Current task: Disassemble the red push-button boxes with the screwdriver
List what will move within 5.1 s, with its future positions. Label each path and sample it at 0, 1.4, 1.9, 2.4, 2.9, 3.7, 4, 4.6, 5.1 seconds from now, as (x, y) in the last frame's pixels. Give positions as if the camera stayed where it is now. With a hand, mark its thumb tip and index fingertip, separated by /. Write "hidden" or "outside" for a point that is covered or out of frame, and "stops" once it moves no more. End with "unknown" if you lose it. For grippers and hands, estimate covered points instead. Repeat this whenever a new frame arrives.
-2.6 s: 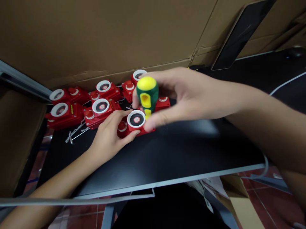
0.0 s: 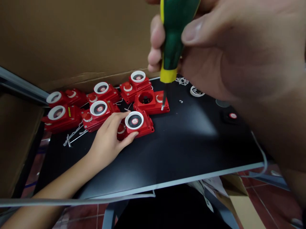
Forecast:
green and yellow screwdriver: (172, 45) (245, 54) (236, 65) (244, 63) (229, 74) (183, 105) (190, 104) (169, 134) (194, 104)
small silver screw: (163, 107) hidden hidden hidden hidden (148, 134) (144, 138) (152, 148) (151, 133)
left hand: (134, 131)/(130, 116) (133, 130)/(132, 114) (134, 128)/(129, 115) (133, 129)/(128, 115) (127, 129)/(122, 106) (140, 135)/(143, 138) (138, 134)/(139, 139) (147, 145)/(148, 148) (115, 129)/(116, 119)
right hand: (138, 107)/(149, 92) (238, 41)/(251, 42) (235, 50)/(246, 53) (248, 45)/(261, 49) unknown

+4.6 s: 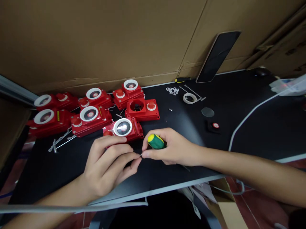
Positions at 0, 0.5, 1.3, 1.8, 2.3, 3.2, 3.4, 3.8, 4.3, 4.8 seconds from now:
green and yellow screwdriver: (156, 142) (180, 114) (151, 144) (201, 91) (197, 95) (185, 107) (185, 107) (187, 106) (188, 98) (152, 96)
red push-button box with white ring: (124, 131) (124, 131) (123, 133) (123, 142) (125, 144) (130, 149) (130, 144) (129, 142) (130, 138) (131, 138)
small white round dish of screws: (190, 99) (190, 99) (190, 99) (190, 99) (187, 98) (176, 112) (176, 111) (180, 110) (175, 112) (175, 112)
small silver screw: (141, 155) (140, 141) hidden hidden hidden hidden hidden hidden hidden hidden
left hand: (135, 153)/(136, 156) (104, 136)/(105, 127) (119, 146)/(119, 125) (119, 167)/(115, 121) unknown
right hand: (137, 167)/(143, 153) (163, 126)/(165, 122) (149, 147)/(149, 144) (191, 96)/(197, 98) (186, 104)/(186, 95) (176, 119)/(170, 108) (177, 118)/(170, 108) (180, 116)/(174, 107) (185, 91)/(183, 99) (135, 101)/(149, 95)

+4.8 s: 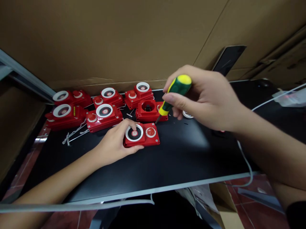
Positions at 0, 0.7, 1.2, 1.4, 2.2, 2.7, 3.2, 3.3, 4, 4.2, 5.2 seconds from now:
green and yellow screwdriver: (173, 95) (166, 92) (168, 103) (169, 98) (164, 98) (168, 102) (180, 110) (179, 111) (164, 105) (159, 98) (165, 95)
red push-button box with white ring: (142, 135) (141, 134) (141, 135) (141, 135) (140, 135) (143, 137) (146, 141) (146, 143) (143, 137) stops
left hand: (142, 145)/(134, 132) (141, 144)/(134, 132) (141, 145)/(134, 132) (141, 145)/(134, 132) (142, 147)/(134, 132) (145, 150)/(138, 135) (149, 155)/(141, 138) (150, 157)/(143, 140) (147, 150)/(139, 134) stops
right hand: (159, 99)/(169, 95) (158, 93)/(163, 90) (156, 116)/(157, 105) (160, 106)/(160, 99) (154, 113)/(158, 101) (174, 72)/(177, 99) (180, 64)/(177, 108) (181, 68)/(178, 116) (180, 79)/(158, 96) (176, 80)/(153, 96) (188, 63)/(157, 98)

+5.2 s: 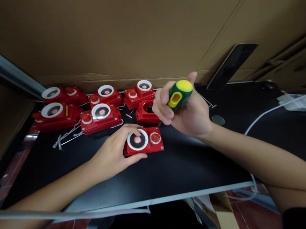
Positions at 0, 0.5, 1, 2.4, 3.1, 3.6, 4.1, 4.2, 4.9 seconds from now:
green and yellow screwdriver: (176, 99) (175, 94) (181, 98) (200, 66) (169, 98) (157, 150) (204, 101) (201, 103) (237, 101)
small silver screw: (157, 128) (157, 128) (157, 127) (162, 114) (135, 142) (138, 152) hidden hidden hidden
left hand: (146, 154)/(139, 137) (146, 154)/(139, 138) (145, 154)/(138, 137) (144, 153)/(137, 137) (130, 139)/(132, 142) (132, 145)/(134, 150) (141, 151)/(139, 129) (141, 152)/(140, 129) (142, 150)/(139, 133)
right hand: (212, 58)/(164, 101) (210, 63)/(163, 93) (237, 48)/(168, 97) (190, 78)/(195, 52) (171, 97)/(181, 78) (137, 164)/(137, 152) (197, 107)/(199, 112) (197, 107)/(204, 111) (198, 84)/(214, 117)

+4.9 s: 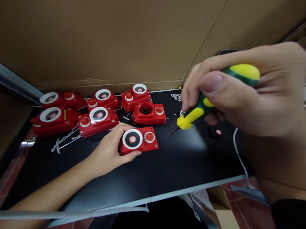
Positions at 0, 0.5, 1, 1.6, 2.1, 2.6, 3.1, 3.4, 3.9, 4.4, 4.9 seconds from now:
green and yellow screwdriver: (210, 102) (173, 113) (168, 122) (169, 118) (165, 112) (171, 121) (162, 118) (165, 116) (166, 114) (167, 115) (172, 130)
small silver screw: (156, 146) (156, 146) (155, 142) (153, 137) stops
left hand: (139, 150)/(136, 134) (137, 147)/(133, 131) (137, 146)/(132, 131) (140, 150)/(133, 128) (138, 150)/(133, 128) (136, 148)/(133, 127) (137, 147)/(132, 128) (137, 147)/(132, 128) (135, 146)/(128, 129) (135, 146)/(129, 135) (136, 146)/(130, 135)
right hand: (179, 89)/(197, 115) (149, 113)/(164, 124) (144, 137)/(158, 128) (161, 139)/(148, 124) (147, 136)/(161, 118) (174, 130)/(156, 127) (165, 135)/(157, 108) (167, 142)/(159, 119) (171, 137)/(162, 122) (167, 135)/(160, 117) (177, 140)/(153, 133)

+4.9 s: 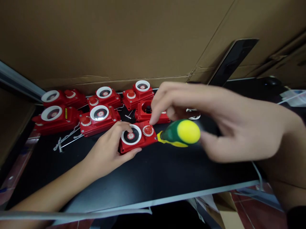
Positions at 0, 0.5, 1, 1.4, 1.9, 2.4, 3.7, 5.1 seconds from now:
green and yellow screwdriver: (178, 134) (178, 111) (178, 106) (177, 111) (173, 108) (190, 79) (206, 107) (204, 90)
small silver screw: (156, 139) (157, 139) (158, 138) (158, 138) (158, 138) (162, 130) hidden hidden
left hand: (138, 146)/(132, 135) (137, 146)/(131, 134) (137, 146)/(131, 134) (138, 146)/(131, 134) (137, 146)/(131, 134) (137, 145)/(131, 134) (137, 146)/(133, 134) (135, 144)/(127, 127)
right hand: (184, 145)/(156, 136) (167, 144)/(144, 105) (170, 128)/(157, 101) (171, 119)/(158, 103) (174, 126)/(154, 104) (151, 66)/(184, 90) (201, 112)/(200, 116) (197, 95)/(196, 98)

